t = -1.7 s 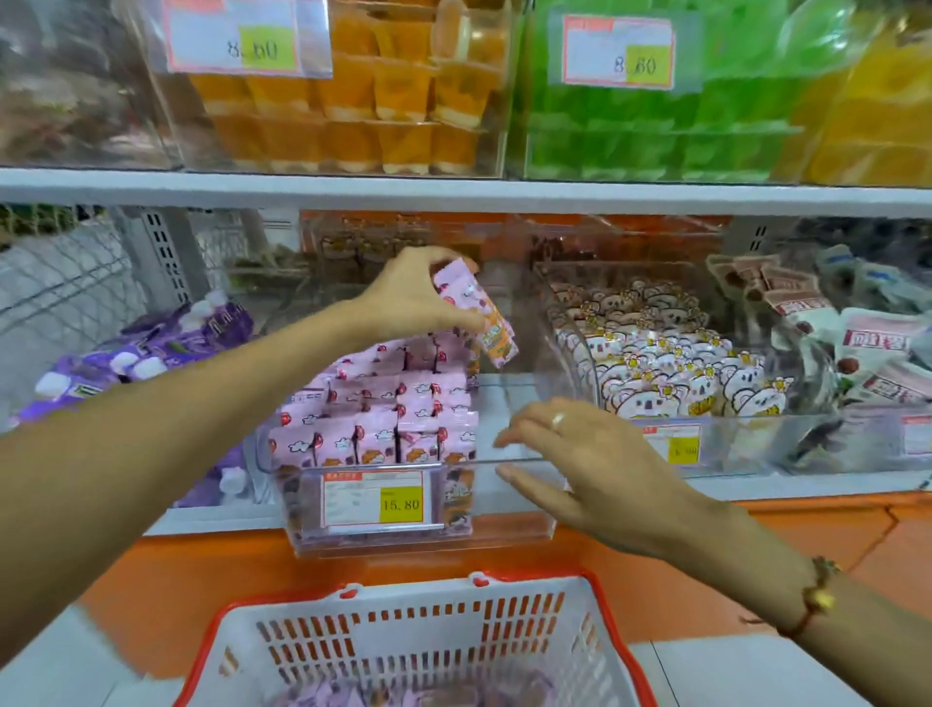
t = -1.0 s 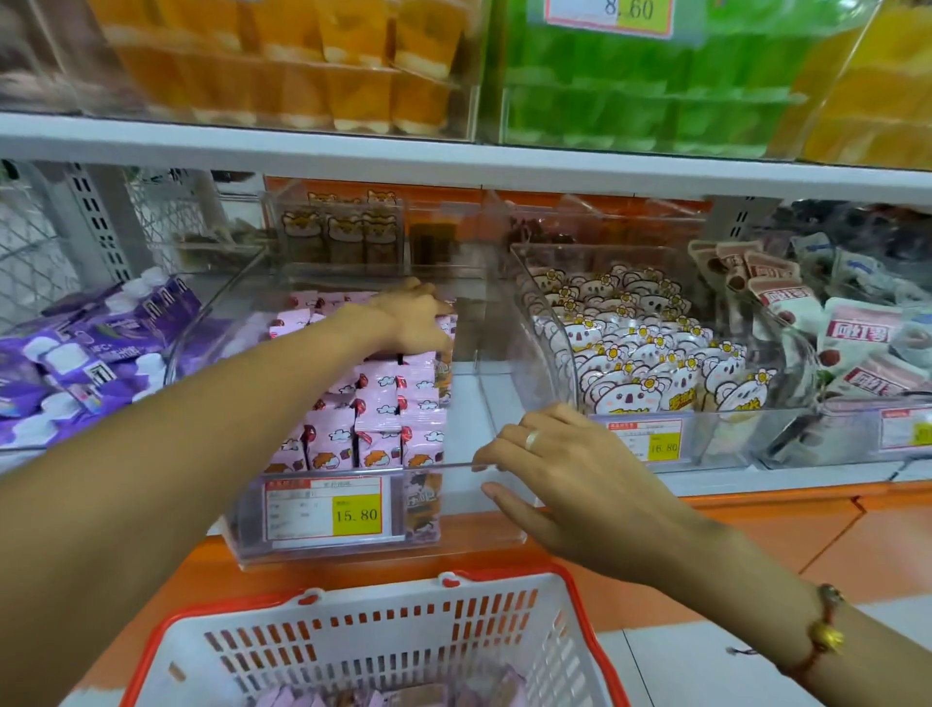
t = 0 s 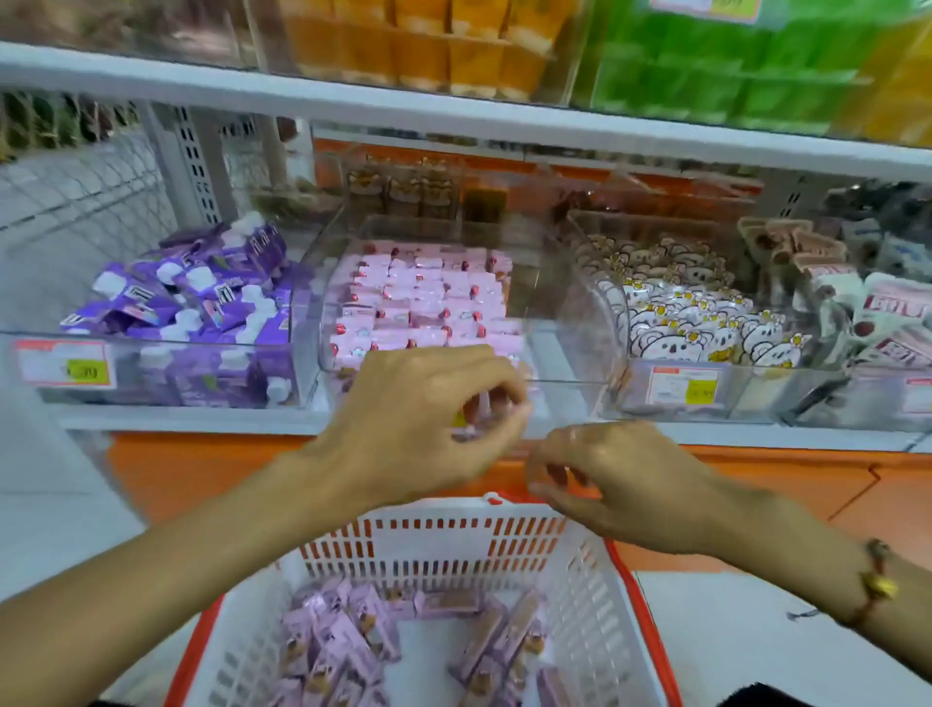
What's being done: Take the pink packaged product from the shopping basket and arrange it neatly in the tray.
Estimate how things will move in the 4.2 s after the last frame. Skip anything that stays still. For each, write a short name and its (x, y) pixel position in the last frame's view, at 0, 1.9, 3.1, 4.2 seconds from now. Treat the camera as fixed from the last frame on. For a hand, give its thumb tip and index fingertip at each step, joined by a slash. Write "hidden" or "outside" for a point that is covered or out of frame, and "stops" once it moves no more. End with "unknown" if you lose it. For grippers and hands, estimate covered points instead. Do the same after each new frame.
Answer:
pink snack packet: hidden (409, 398) (510, 263) (502, 276)
pink snack packet: hidden (583, 508) (639, 252) (618, 251)
pink snack packet: hidden hidden (624, 261) (599, 266)
left hand: (523, 401)/(520, 403) (427, 411)/(420, 374) (501, 246)/(515, 235) (499, 261)/(510, 251)
right hand: (530, 484)/(527, 478) (517, 491)/(546, 515) (639, 272)/(652, 230) (609, 283)/(628, 231)

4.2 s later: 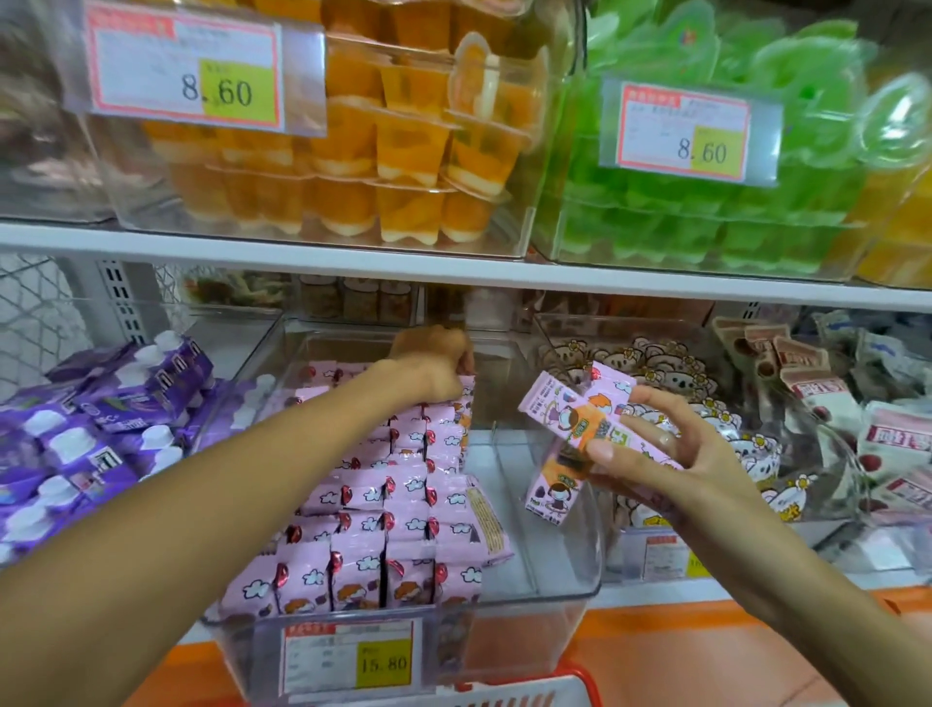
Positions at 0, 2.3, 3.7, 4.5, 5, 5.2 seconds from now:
pink snack packet: (597, 430) (540, 409) (598, 429) (481, 468) (472, 460) (478, 455)
pink snack packet: (575, 449) (528, 431) (475, 427) hidden hidden hidden
left hand: (460, 384)/(472, 370) (473, 387)/(478, 381) (495, 424)/(498, 393) (496, 481)/(482, 444) (491, 477)/(482, 430) (475, 446)/(477, 399)
right hand: (590, 488)/(606, 394) (542, 421)/(535, 372) (599, 450)/(594, 404) (553, 488)/(556, 417) (545, 480)/(554, 417) (536, 412)/(527, 375)

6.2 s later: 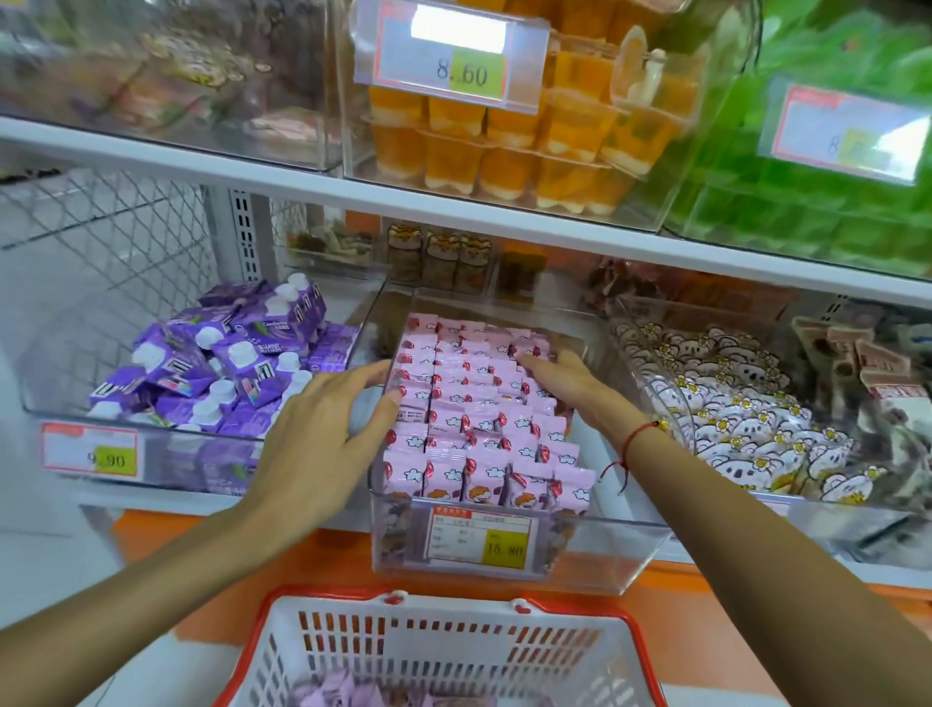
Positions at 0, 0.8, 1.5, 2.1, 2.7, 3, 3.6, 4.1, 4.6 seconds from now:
pink snack packet: hidden hidden outside outside (552, 397) (531, 326) (522, 373) (599, 388) (597, 458)
pink snack packet: hidden outside outside outside (749, 556) (654, 409) (569, 415) hidden hidden
left hand: (397, 395)/(400, 361) outside outside/(397, 679) outside (575, 429)/(581, 409) (546, 329)/(536, 310) (534, 362)/(531, 354) (613, 388)/(586, 364) (568, 463)/(571, 420)
right hand: (518, 353)/(533, 357) outside outside (519, 692)/outside (746, 612)/(693, 513) (638, 430)/(677, 394) (560, 446)/(557, 401) (616, 349)/(600, 308) (601, 449)/(584, 404)

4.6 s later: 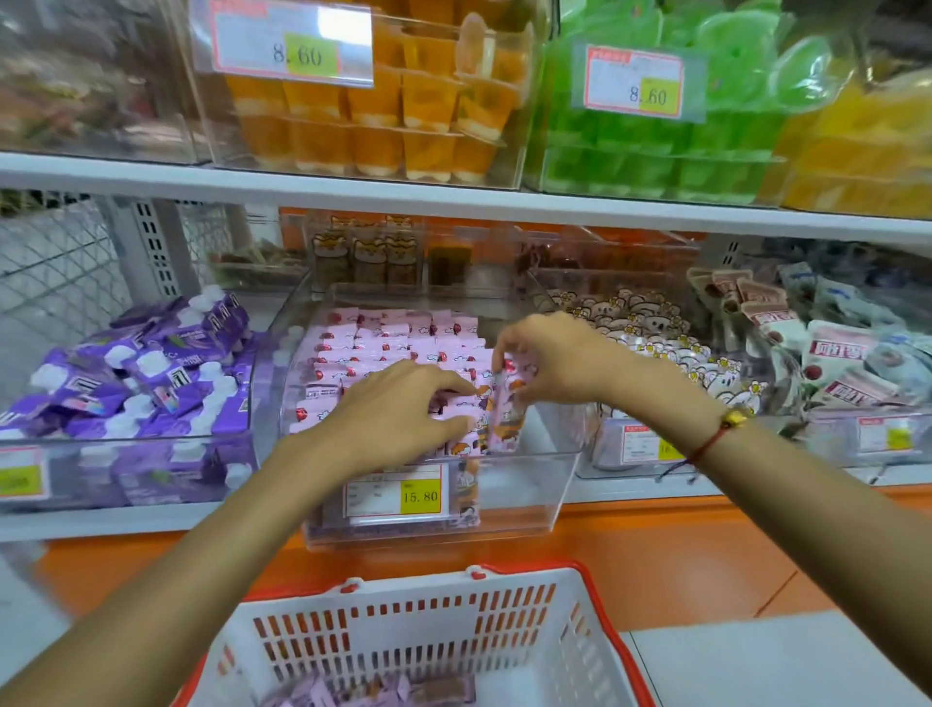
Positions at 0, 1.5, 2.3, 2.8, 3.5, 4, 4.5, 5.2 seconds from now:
pink snack packet: hidden outside (383, 704) (426, 604) (421, 339) (437, 359) (542, 361) (494, 469)
pink snack packet: hidden outside outside (553, 625) (498, 412) (496, 439) (500, 458) hidden
left hand: (476, 413)/(479, 376) outside (385, 694)/(385, 696) (436, 578)/(458, 576) (427, 302)/(447, 312) (430, 325)/(439, 321) (545, 377)/(535, 326) (464, 418)/(476, 408)
right hand: (510, 399)/(491, 361) outside outside (534, 667)/(531, 622) (487, 447)/(501, 403) (497, 410)/(494, 385) (553, 346)/(547, 312) (497, 429)/(484, 419)

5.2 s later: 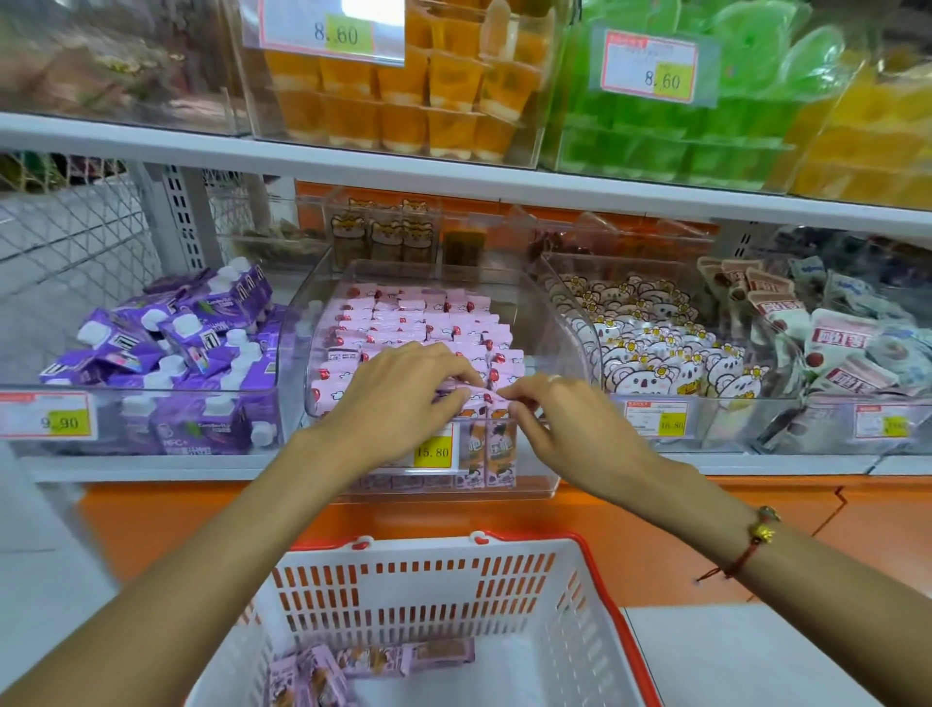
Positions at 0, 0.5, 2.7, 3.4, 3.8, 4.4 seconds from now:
pink snack packet: hidden hidden (626, 368) (570, 273) (546, 286) (528, 282)
left hand: (475, 382)/(487, 375) (444, 414)/(450, 399) (468, 351)/(477, 339) (506, 304)/(501, 271) (498, 301)/(489, 303) (545, 273)/(537, 249)
right hand: (506, 394)/(494, 386) (504, 462)/(498, 451) (616, 378)/(614, 381) (563, 279)/(584, 271) (548, 284)/(577, 254) (547, 296)/(559, 255)

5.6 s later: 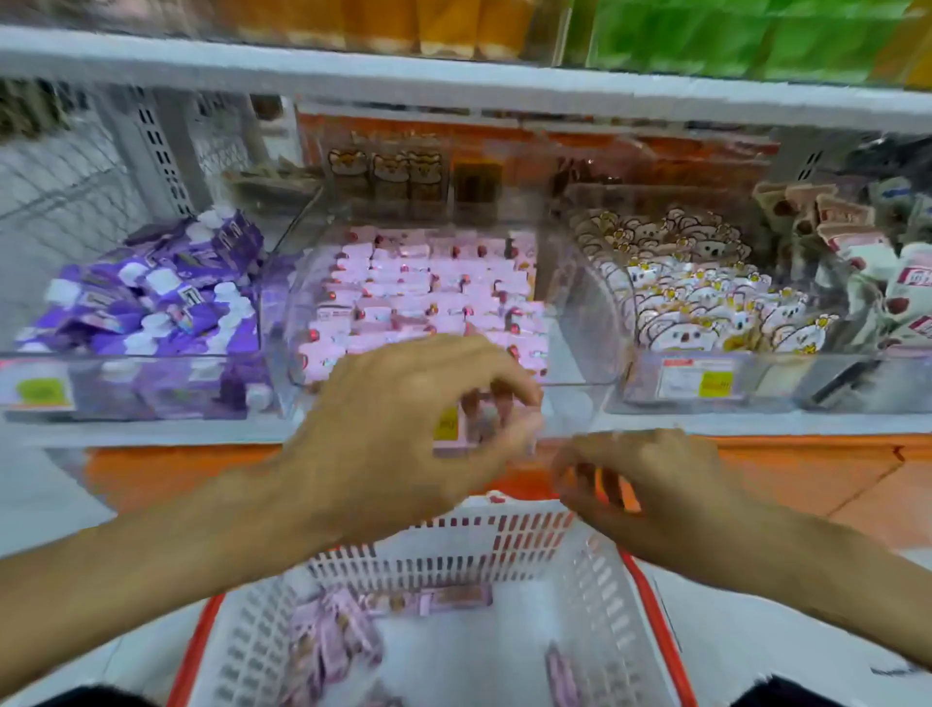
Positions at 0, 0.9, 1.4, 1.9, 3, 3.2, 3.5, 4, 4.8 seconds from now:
pink snack packet: hidden (378, 706) (414, 623) (526, 319) (530, 263) hidden hidden hidden hidden
pink snack packet: hidden (491, 689) (504, 608) (680, 354) (625, 241) (599, 218) (574, 193) (526, 283) (526, 303)
left hand: (540, 419)/(536, 405) outside/(378, 688) (420, 593)/(435, 585) (514, 369)/(510, 287) (533, 269)/(524, 252) (573, 162)/(582, 189) (579, 168)/(575, 159) (545, 288)/(542, 260) (495, 580)/(497, 563)
right hand: (557, 484)/(548, 473) (498, 694)/(499, 693) (496, 572)/(472, 581) (648, 337)/(617, 340) (621, 226)/(624, 203) (599, 207)/(612, 192) (576, 214)/(585, 178) (590, 309)/(597, 258) (540, 601)/(536, 591)

